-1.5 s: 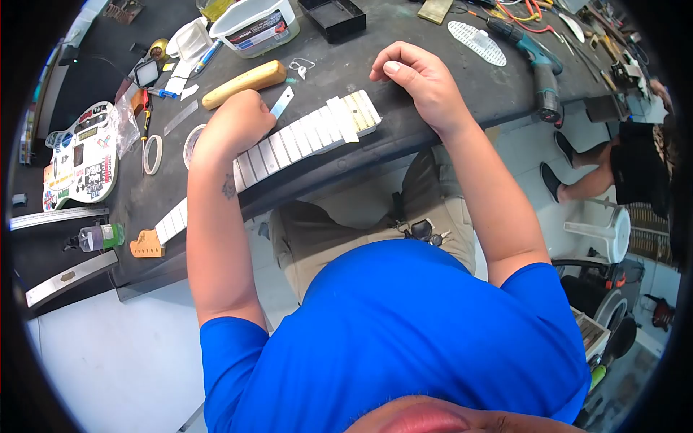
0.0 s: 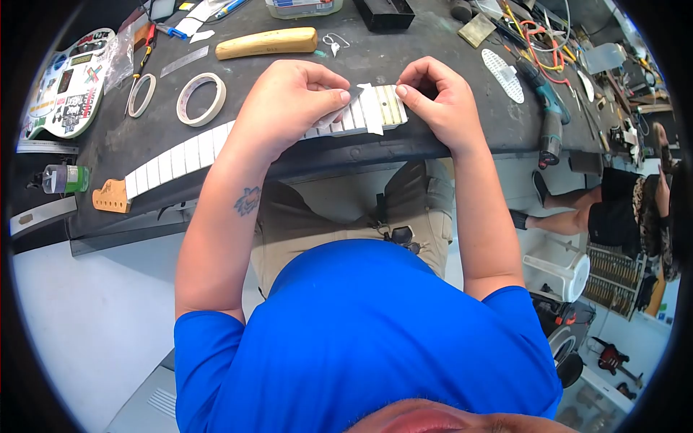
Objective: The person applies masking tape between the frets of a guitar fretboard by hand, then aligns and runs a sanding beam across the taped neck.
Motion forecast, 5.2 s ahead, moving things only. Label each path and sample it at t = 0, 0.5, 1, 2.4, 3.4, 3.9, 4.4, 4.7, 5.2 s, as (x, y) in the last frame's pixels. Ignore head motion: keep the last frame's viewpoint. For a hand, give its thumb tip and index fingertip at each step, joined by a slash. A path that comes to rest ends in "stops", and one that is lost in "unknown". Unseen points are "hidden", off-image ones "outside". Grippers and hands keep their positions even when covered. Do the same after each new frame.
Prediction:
thin metal knife blade: (337, 108) (339, 109) (348, 136) (346, 147) (339, 140) (347, 159) (337, 54) (309, 66) (309, 66)
left hand: (348, 95)/(344, 87) (348, 96)/(346, 89) (357, 125)/(352, 112) (353, 138)/(352, 128) (350, 131)/(351, 119) (359, 154)/(360, 140) (330, 70)/(327, 63) (363, 121)/(360, 109) (361, 123)/(359, 110)
right hand: (397, 89)/(403, 85) (395, 92)/(401, 85) (394, 94)/(401, 85) (395, 95)/(402, 86) (396, 95)/(403, 87) (395, 96)/(402, 87) (405, 123)/(408, 99) (390, 132)/(389, 121) (382, 114)/(386, 107)

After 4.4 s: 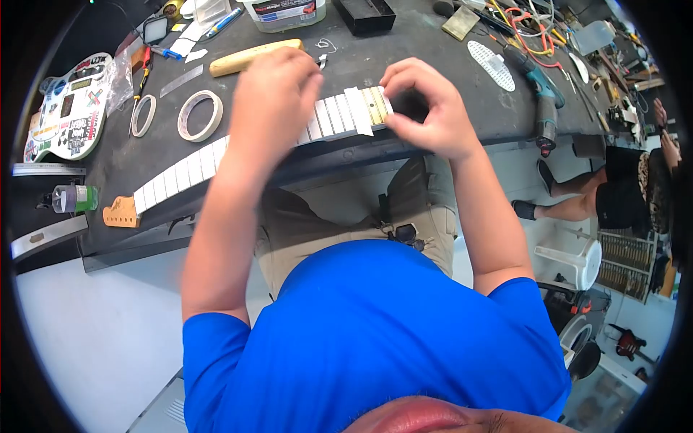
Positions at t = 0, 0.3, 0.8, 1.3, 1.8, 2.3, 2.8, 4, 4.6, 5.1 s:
thin metal knife blade: (321, 62) (295, 76) (295, 76) (295, 76) (301, 74) (316, 67) (259, 44) (339, 121) (349, 175) (255, 97)
left hand: (315, 78)/(312, 71) (352, 123)/(347, 113) (350, 125)/(346, 113) (348, 129)/(356, 119) (284, 76)/(281, 70) (289, 80)/(287, 78) (248, 55)/(261, 38) (340, 100)/(333, 98) (356, 141)/(349, 133) (330, 104)/(333, 92)
right hand: (391, 121)/(392, 97) (379, 132)/(375, 121) (369, 115)/(372, 108) (378, 129)/(374, 117) (395, 87)/(384, 85) (393, 83)/(384, 83) (382, 90)/(378, 86) (383, 90)/(380, 86) (384, 91)/(380, 87) (370, 122)/(368, 111)

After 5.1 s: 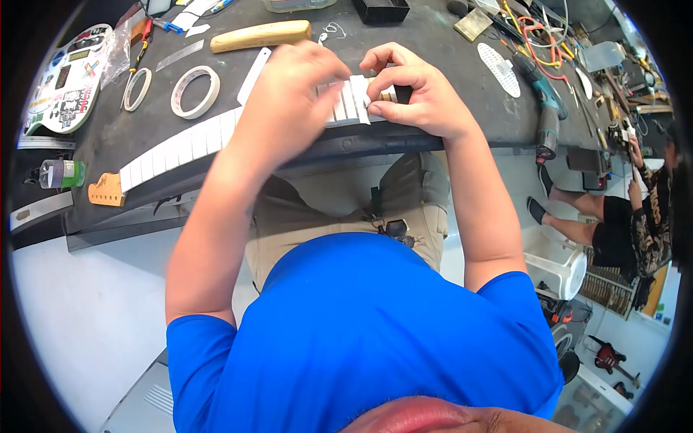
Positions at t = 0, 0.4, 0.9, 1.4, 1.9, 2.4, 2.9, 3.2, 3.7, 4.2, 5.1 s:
narrow masking tape strip: (363, 100) (371, 76) (353, 59) (373, 27) (369, 36) (368, 37) (383, 28) (385, 27) (391, 46) (386, 95) (386, 94)
left hand: (335, 88)/(340, 76) (345, 122)/(362, 110) (353, 129)/(369, 111) (359, 108)/(357, 81) (360, 114)/(354, 79) (361, 123)/(355, 79) (376, 119)/(350, 78) (401, 117)/(352, 83) (375, 37)/(367, 44) (382, 67)/(375, 67) (381, 63)/(377, 65)
right hand: (375, 112)/(373, 100) (369, 85)/(371, 82) (358, 56)/(361, 60) (375, 28)/(371, 39) (370, 34)/(372, 41) (373, 34)/(375, 40) (388, 22)/(383, 28) (385, 22)/(384, 27) (405, 42)/(404, 34) (399, 123)/(398, 112) (400, 118)/(400, 111)

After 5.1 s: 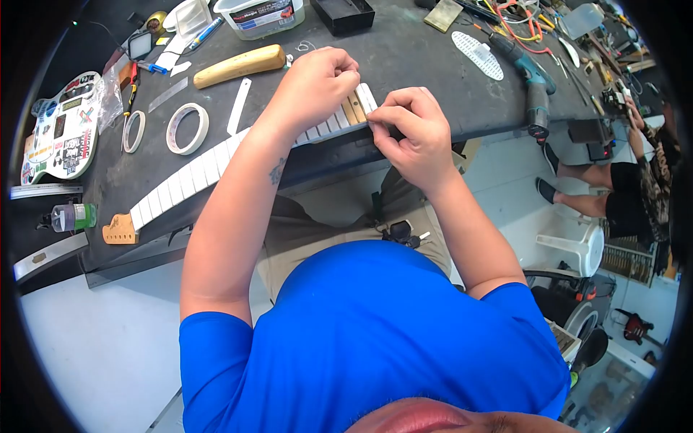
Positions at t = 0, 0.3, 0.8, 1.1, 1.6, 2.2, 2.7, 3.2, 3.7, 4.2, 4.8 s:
left hand: (352, 74)/(350, 75) (353, 75)/(349, 75) (354, 77)/(348, 75) (354, 77)/(350, 75) (355, 77)/(351, 78) (356, 78)/(352, 78) (355, 77)/(351, 78) (351, 79)/(349, 77) (350, 88)/(359, 85) (365, 119)/(352, 86) (361, 120)/(352, 81)
right hand: (378, 125)/(375, 118) (377, 125)/(376, 118) (377, 126)/(376, 120) (378, 127)/(375, 121) (377, 130)/(377, 124) (378, 131)/(378, 124) (375, 134)/(376, 128) (379, 133)/(377, 124) (377, 134)/(378, 127) (391, 145)/(402, 143) (369, 134)/(371, 77)

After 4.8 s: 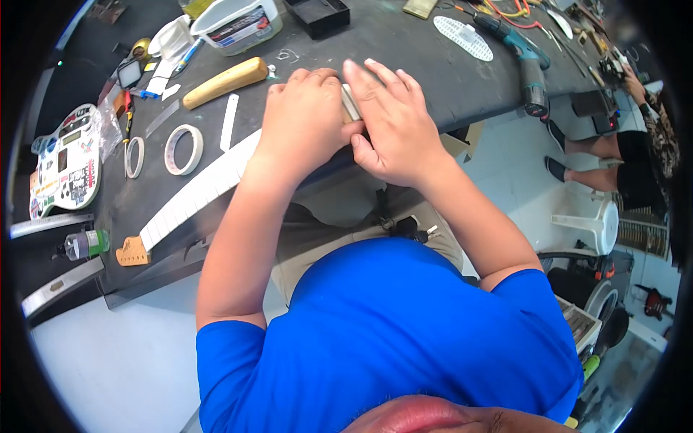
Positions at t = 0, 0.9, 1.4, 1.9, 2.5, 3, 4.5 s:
wide masking tape roll: (184, 149) (166, 149) (182, 180) (223, 213) (251, 216) (252, 201) (180, 134)
wide masking tape strip: hidden hidden hidden hidden hidden (267, 206) (350, 144)
left hand: (348, 121)/(334, 83) (172, 170)/(169, 162) (215, 220)/(202, 208) (252, 245)/(244, 238) (268, 249)/(265, 243) (247, 239)/(247, 230) (301, 129)/(304, 114)
right hand: (356, 134)/(349, 77) (319, 142)/(318, 60) (202, 200)/(195, 183) (244, 229)/(246, 216) (267, 221)/(259, 206) (280, 201)/(284, 195) (386, 100)/(339, 112)

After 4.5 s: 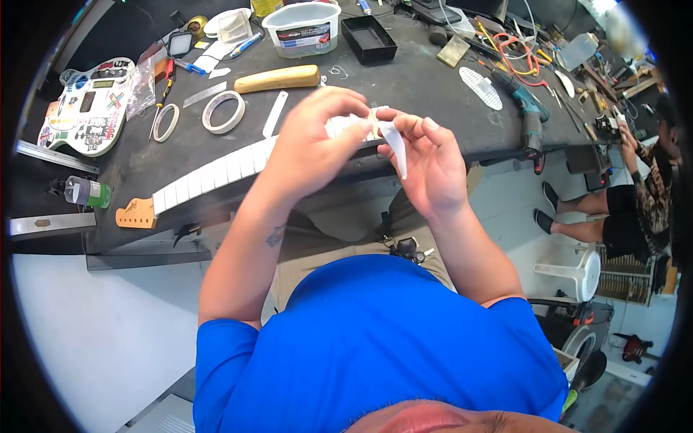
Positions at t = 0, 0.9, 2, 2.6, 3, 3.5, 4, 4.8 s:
wide masking tape strip: (395, 147) (374, 117) (375, 123) (373, 122) (374, 122) (373, 120) (372, 121) (377, 123)
left hand: (363, 126)/(365, 116) (362, 93)/(365, 104) (362, 102)/(363, 102) (363, 102)/(362, 101) (364, 103)/(363, 101) (363, 104)/(362, 102) (363, 104)/(361, 104) (361, 102)/(363, 92)
right hand: (428, 120)/(393, 121) (385, 146)/(376, 118) (386, 145)/(381, 138) (383, 146)/(380, 139) (383, 147)/(381, 140) (382, 148)/(381, 140) (381, 146)/(378, 135) (397, 151)/(390, 127)

